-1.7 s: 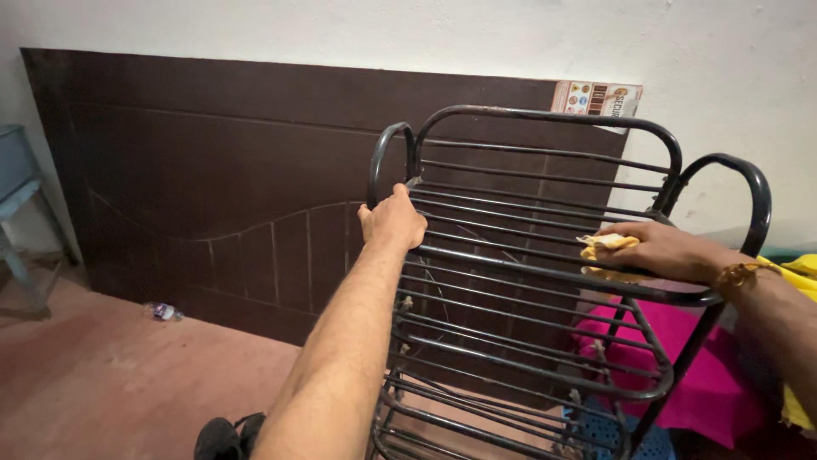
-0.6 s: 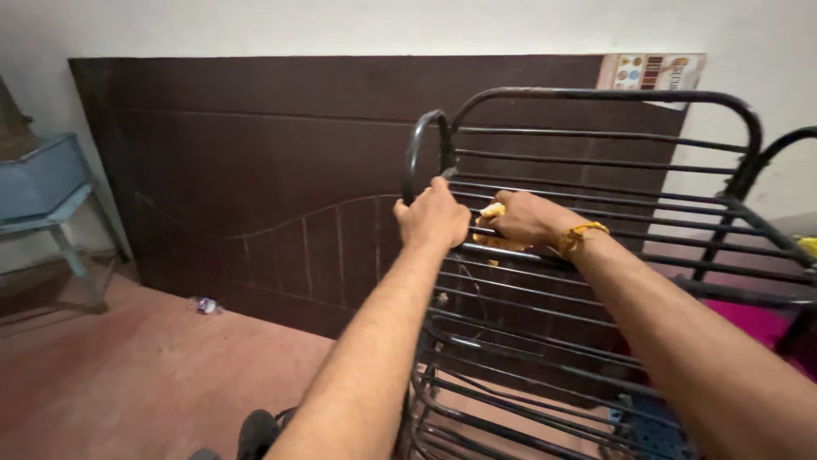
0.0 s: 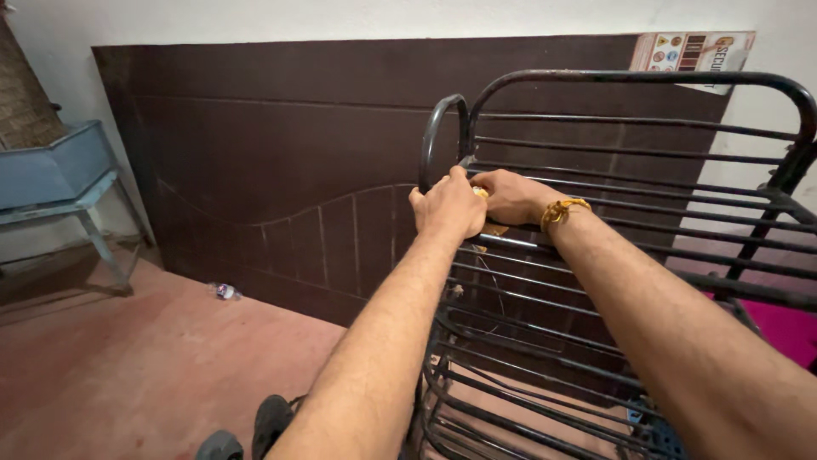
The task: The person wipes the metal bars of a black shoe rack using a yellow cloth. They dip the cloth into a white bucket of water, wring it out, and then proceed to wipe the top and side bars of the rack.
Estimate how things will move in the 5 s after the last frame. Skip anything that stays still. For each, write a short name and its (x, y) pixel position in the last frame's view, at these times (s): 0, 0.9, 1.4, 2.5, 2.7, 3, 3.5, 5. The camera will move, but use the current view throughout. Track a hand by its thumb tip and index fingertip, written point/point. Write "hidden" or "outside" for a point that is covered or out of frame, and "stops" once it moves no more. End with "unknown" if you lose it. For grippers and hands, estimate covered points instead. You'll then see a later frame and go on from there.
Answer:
yellow cloth: (486, 211) (630, 246) (746, 257) (767, 225) (754, 230) (767, 227) (775, 230) (730, 222)
left hand: (474, 195)/(458, 181) (465, 201)/(459, 180) (460, 202)/(456, 179) (484, 197)/(483, 204) (502, 199)/(502, 201) (638, 222)/(622, 218) (666, 225)/(642, 228) (638, 222)/(617, 237)
right hand: (468, 211)/(465, 195) (625, 247)/(618, 234) (733, 267)/(742, 251) (794, 195)/(795, 196) (780, 209)/(783, 199) (772, 211)/(790, 203) (767, 221)/(783, 204) (736, 213)/(734, 202)

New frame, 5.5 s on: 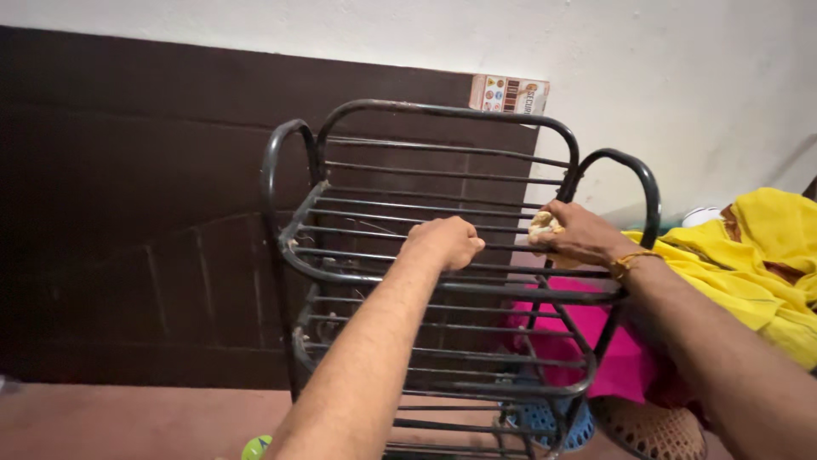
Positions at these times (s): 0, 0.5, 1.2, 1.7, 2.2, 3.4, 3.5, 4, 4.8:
yellow cloth: (546, 234) (544, 236) (465, 229) (467, 238) (406, 238) (387, 231) (405, 230) (539, 239) (545, 205)
left hand: (482, 243)/(475, 244) (482, 242)/(460, 241) (474, 254)/(415, 238) (411, 242)/(369, 239) (404, 246)/(340, 188) (382, 226)/(328, 178) (374, 230)/(332, 183) (371, 236)/(349, 203) (364, 235)/(354, 208)
right hand: (532, 238)/(540, 224) (529, 240)/(536, 235) (455, 230)/(455, 221) (449, 233)/(455, 220) (356, 212)/(360, 215) (374, 226)/(371, 211) (391, 228)/(389, 214) (529, 247)/(526, 235) (541, 195)/(539, 181)

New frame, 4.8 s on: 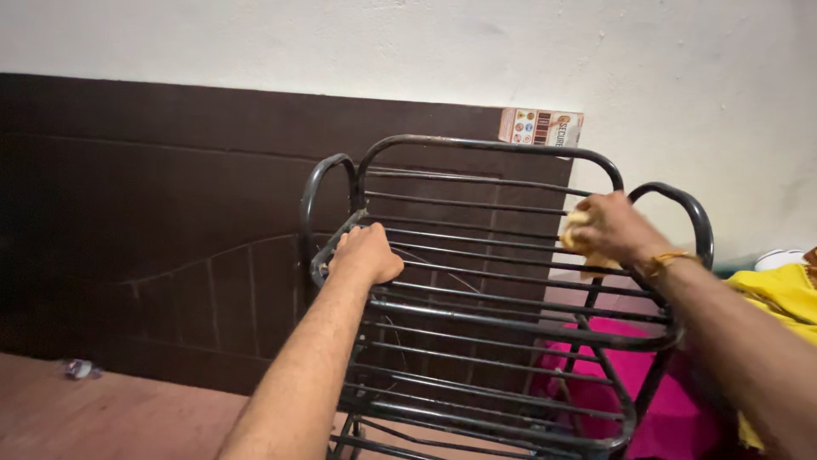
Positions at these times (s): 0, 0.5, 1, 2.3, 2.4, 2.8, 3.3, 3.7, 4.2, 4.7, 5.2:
yellow cloth: (581, 240) (581, 255) (577, 257) (407, 255) (408, 254) (426, 245) (552, 259) (599, 262) (535, 259) (545, 240) (557, 253)
left hand: (385, 264)/(378, 238) (381, 263)/(374, 243) (382, 263)/(375, 240) (396, 262)/(347, 218) (395, 263)/(346, 219) (388, 267)/(351, 223) (398, 266)/(360, 228) stops
right hand: (575, 229)/(574, 214) (586, 261)/(578, 242) (581, 258)/(577, 241) (369, 241)/(359, 229) (376, 243)/(359, 230) (411, 239)/(414, 228) (542, 258)/(544, 246) (583, 260)/(595, 243) (523, 254)/(523, 241) (540, 213)/(548, 191) (556, 242)/(577, 223)

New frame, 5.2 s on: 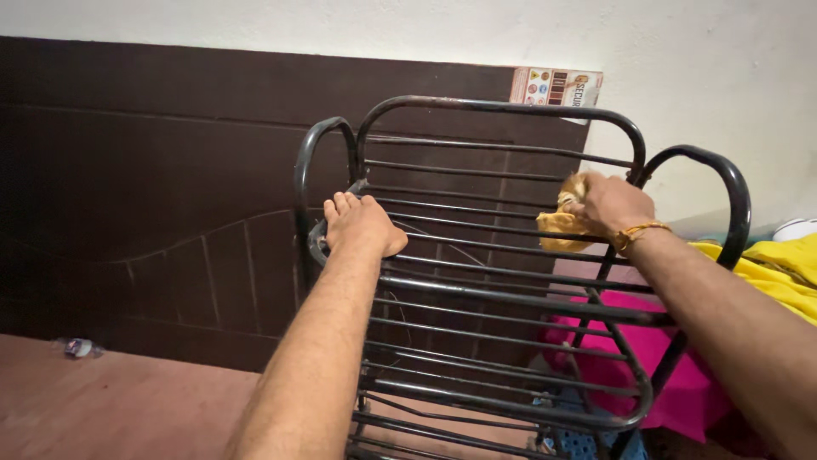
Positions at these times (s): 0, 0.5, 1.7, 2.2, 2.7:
yellow cloth: (566, 220) (566, 227) (462, 216) (397, 208) (389, 208)
right hand: (566, 208)/(587, 188) (570, 215)/(571, 200) (445, 199)/(446, 196) (359, 187)/(357, 181) (370, 195)/(369, 187)

